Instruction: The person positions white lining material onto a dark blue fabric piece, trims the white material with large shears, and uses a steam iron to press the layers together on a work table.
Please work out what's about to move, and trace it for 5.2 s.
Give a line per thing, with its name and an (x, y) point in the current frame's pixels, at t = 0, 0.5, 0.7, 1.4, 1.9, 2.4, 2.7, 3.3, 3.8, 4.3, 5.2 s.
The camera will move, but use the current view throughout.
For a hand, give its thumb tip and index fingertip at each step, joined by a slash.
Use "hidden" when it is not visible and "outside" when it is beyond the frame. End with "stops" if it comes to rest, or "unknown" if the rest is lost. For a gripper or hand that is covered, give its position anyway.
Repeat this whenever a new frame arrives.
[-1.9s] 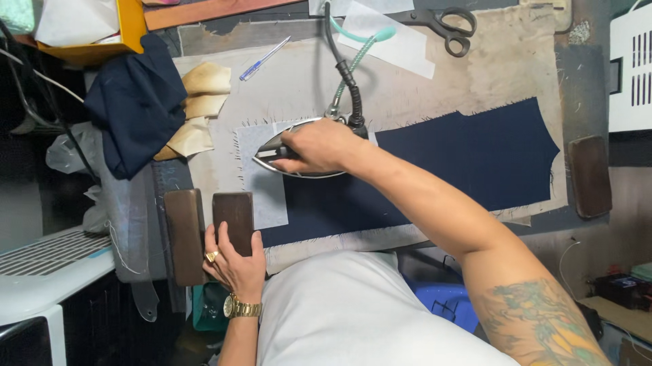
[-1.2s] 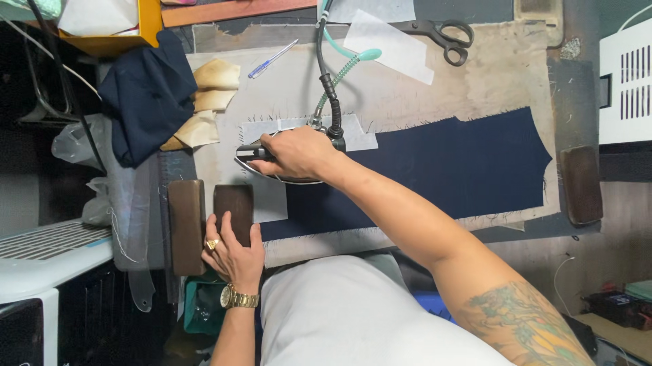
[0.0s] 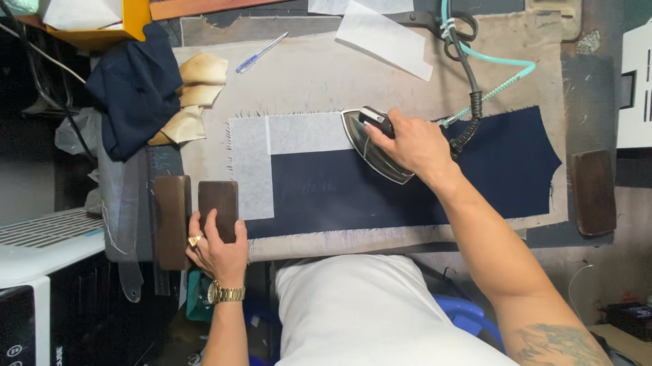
steam iron: (385, 145) (334, 152) (302, 152) (263, 136) (271, 138) (271, 138) (271, 138) (271, 138) (270, 139) (310, 146) (287, 161)
right hand: (367, 131)/(396, 134) (310, 151)/(335, 146) (273, 154)/(297, 147) (236, 111)/(258, 94) (343, 222)/(356, 202) (386, 223)/(394, 213) (357, 251)/(367, 259) (256, 167)/(259, 149) (233, 106)/(256, 112) (284, 120)/(312, 125) (258, 158)/(265, 138)

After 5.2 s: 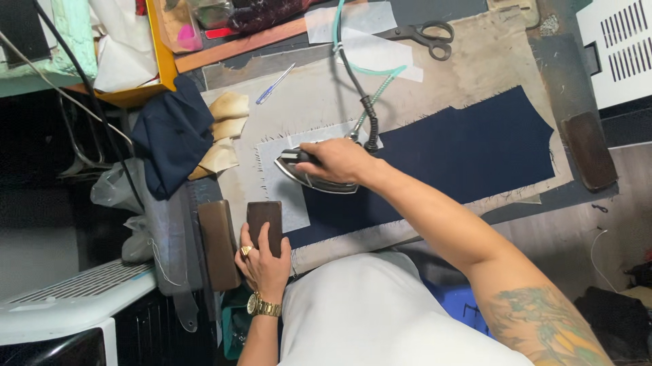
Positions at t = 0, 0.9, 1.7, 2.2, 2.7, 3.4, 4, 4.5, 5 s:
steam iron: (323, 167) (299, 155) (299, 157) (299, 156) (315, 148) (373, 131) (323, 152) (299, 166) (364, 132)
right hand: (301, 166)/(301, 150) (274, 142)/(289, 136) (274, 144)/(289, 138) (274, 143)/(289, 137) (290, 130)/(309, 129) (355, 109)/(377, 114) (298, 142)/(316, 137) (270, 156)/(288, 151) (347, 109)/(368, 116)

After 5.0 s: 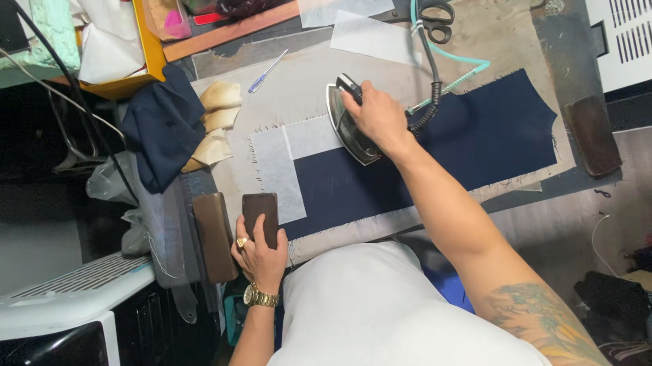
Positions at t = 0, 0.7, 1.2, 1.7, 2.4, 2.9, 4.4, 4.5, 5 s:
steam iron: (360, 120) (360, 135) (302, 160) (294, 135) (307, 159) (304, 133) (415, 136) (408, 142) (391, 186)
dark brown pressing block: (261, 222) (261, 222) (261, 221) (261, 222) (261, 222) (260, 222) (270, 199) stops
left hand: (281, 231)/(263, 216) (281, 231)/(263, 216) (281, 231)/(263, 216) (281, 231)/(264, 216) (281, 231)/(264, 216) (280, 231)/(263, 216) (286, 215)/(269, 197) (286, 213)/(269, 197) (283, 209)/(268, 197)
right hand: (341, 96)/(363, 103) (338, 124)/(359, 120) (274, 159)/(291, 147) (264, 122)/(286, 116) (282, 155)/(302, 148) (277, 121)/(301, 120) (405, 118)/(428, 123) (398, 135)/(419, 132) (369, 200)/(387, 182)

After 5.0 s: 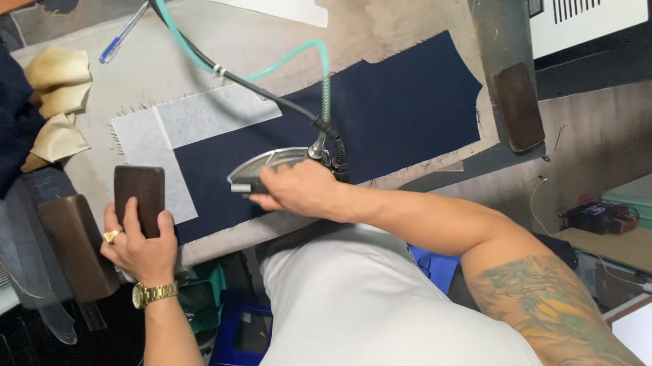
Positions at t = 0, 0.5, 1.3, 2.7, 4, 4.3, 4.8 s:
steam iron: (282, 180) (396, 81) (289, 200) outside outside stops
dark brown pressing block: (140, 201) (138, 204) (138, 202) (370, 148) (111, 134) (90, 57) (92, 54)
navy fabric panel with white lining: (311, 134) (311, 134) (311, 134) (311, 134) (311, 134) (307, 145) (326, 140)
blue ballpoint pen: (123, 34) (123, 34) (123, 34) (123, 34) (123, 34) (82, 10) (77, 0)
left hand: (161, 212)/(135, 201) (161, 216)/(135, 203) (162, 214)/(135, 202) (370, 170)/(378, 143) (141, 146)/(111, 126) (129, 82)/(112, 58) (211, 177)/(199, 164)
right hand: (255, 199)/(277, 176) (379, 58)/(403, 65) (257, 221)/(281, 201) outside (441, 80)/(460, 71) (437, 74)/(473, 69) (471, 71)/(471, 84)

